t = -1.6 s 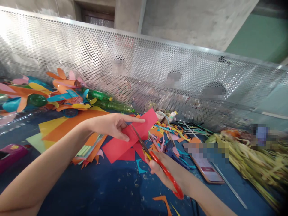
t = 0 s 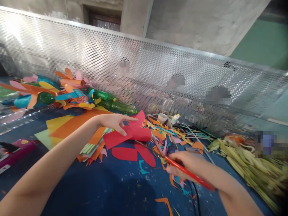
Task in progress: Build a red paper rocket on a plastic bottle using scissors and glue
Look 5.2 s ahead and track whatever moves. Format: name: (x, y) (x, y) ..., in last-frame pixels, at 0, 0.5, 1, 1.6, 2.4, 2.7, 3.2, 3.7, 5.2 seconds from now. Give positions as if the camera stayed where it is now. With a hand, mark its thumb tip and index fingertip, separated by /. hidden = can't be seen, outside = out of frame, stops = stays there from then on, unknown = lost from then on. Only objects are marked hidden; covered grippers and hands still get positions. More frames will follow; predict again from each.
red and yellow handled scissors: (159, 148) (162, 143) (162, 139) stops
red paper strip: (125, 133) (131, 143) (131, 147) (131, 148) (132, 154) (133, 163) (138, 166) (141, 159) (151, 156)
left hand: (126, 136)/(138, 120) (136, 145)/(147, 133) (137, 150)/(148, 141) (136, 149)/(148, 140) (140, 153)/(148, 140) (142, 161)/(149, 145) (145, 164)/(154, 147) (146, 151)/(146, 139) (151, 160)/(155, 156)

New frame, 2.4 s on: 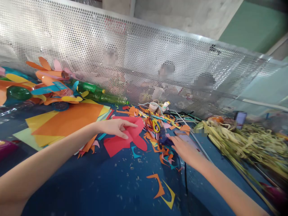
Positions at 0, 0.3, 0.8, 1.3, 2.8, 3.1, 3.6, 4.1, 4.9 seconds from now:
red paper strip: (122, 141) (122, 149) (128, 151) (131, 145) (141, 141) (141, 140) (142, 141) (142, 141) (142, 138)
left hand: (129, 139)/(138, 126) (131, 146)/(139, 131) (135, 148)/(143, 132) (136, 137)/(136, 126) (141, 144)/(145, 140) (141, 144)/(144, 140) (140, 142)/(142, 142) (140, 142)/(142, 142) (140, 141)/(143, 139)
right hand: (173, 144)/(168, 137) (179, 148)/(171, 140) (143, 136)/(141, 135) (146, 140)/(147, 130) (144, 140)/(147, 137) (146, 138)/(146, 141) (147, 138)/(148, 143) (146, 138)/(147, 142) (142, 143)/(141, 142)

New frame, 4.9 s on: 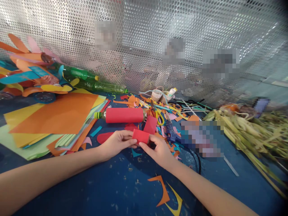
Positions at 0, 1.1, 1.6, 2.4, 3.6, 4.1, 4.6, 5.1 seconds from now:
red paper strip: (141, 137) (142, 134) (141, 131) (139, 134) (138, 132) (137, 134) (141, 131) (138, 136)
left hand: (139, 141)/(142, 137) (138, 141)/(137, 137) (136, 136)/(134, 133) (138, 142)/(138, 139) (138, 139)/(137, 136) (139, 144)/(141, 136) (138, 138)/(136, 137) (133, 132)/(135, 133)
right hand: (141, 143)/(140, 140) (144, 142)/(148, 147) (147, 136)/(149, 143) (143, 142)/(144, 144) (148, 136)/(148, 139) (144, 140)/(145, 143) (147, 137)/(149, 142) (143, 139)/(147, 144)

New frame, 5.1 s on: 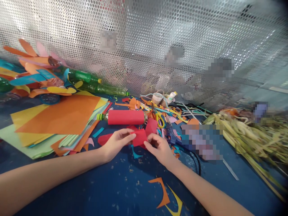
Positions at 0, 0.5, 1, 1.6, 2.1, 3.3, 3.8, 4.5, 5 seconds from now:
red and yellow handled scissors: (158, 119) (158, 119) (158, 119) (158, 119) (158, 119) (160, 115) (163, 128) (161, 142) (158, 144)
red paper strip: (139, 137) (138, 137) (145, 134) (139, 141) (137, 140) (132, 142) (130, 126) (128, 119) (128, 126)
left hand: (135, 133)/(137, 135) (139, 141)/(137, 138) (139, 140)/(139, 131) (135, 143)/(140, 134) (135, 143)/(139, 128) (134, 136)/(127, 132) (129, 128)/(133, 122) (125, 122)/(132, 107) (121, 124)/(129, 109)
right hand: (145, 141)/(148, 145) (143, 145)/(144, 143) (149, 136)/(148, 138) (148, 138)/(146, 133) (156, 136)/(150, 128) (156, 111)/(156, 118) (161, 121)/(150, 134) (155, 141)/(162, 155) (151, 146)/(157, 156)

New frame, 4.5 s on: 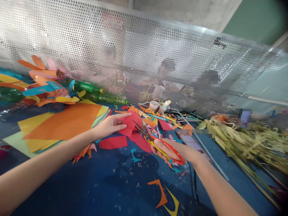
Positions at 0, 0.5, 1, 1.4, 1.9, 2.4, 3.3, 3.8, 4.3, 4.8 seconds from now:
red and yellow handled scissors: (157, 141) (154, 144) (154, 144) (153, 144) (153, 143) (150, 142) (147, 144) (146, 144) (151, 145) (156, 130)
red paper strip: (130, 125) (129, 130) (129, 131) (129, 131) (129, 131) (127, 131) (125, 133) (124, 135) (123, 134) (128, 152)
right hand: (152, 142)/(158, 154) (149, 147)/(154, 156) (148, 146)/(154, 157) (149, 146)/(153, 157) (148, 146)/(156, 156) (146, 146)/(156, 152) (143, 150)/(152, 157) (142, 151)/(151, 153) (148, 151)/(158, 155) (156, 133)/(159, 133)

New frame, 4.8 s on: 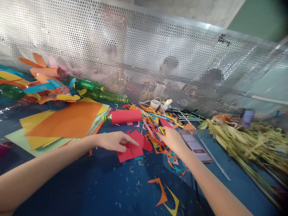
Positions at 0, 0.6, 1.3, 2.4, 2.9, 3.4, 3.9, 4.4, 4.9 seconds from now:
left hand: (125, 151)/(139, 147) (126, 152)/(142, 139) (134, 147)/(140, 140) (132, 154)/(133, 153) (132, 157)/(134, 156) (131, 154)/(133, 158) (131, 155)/(133, 157) (131, 153)/(133, 156) (131, 153)/(131, 156)
right hand: (158, 132)/(160, 132) (147, 136)/(146, 132) (134, 158)/(135, 154) (136, 157)/(136, 157) (137, 157)/(135, 157) (137, 155)/(137, 153) (138, 156)/(136, 156) stops

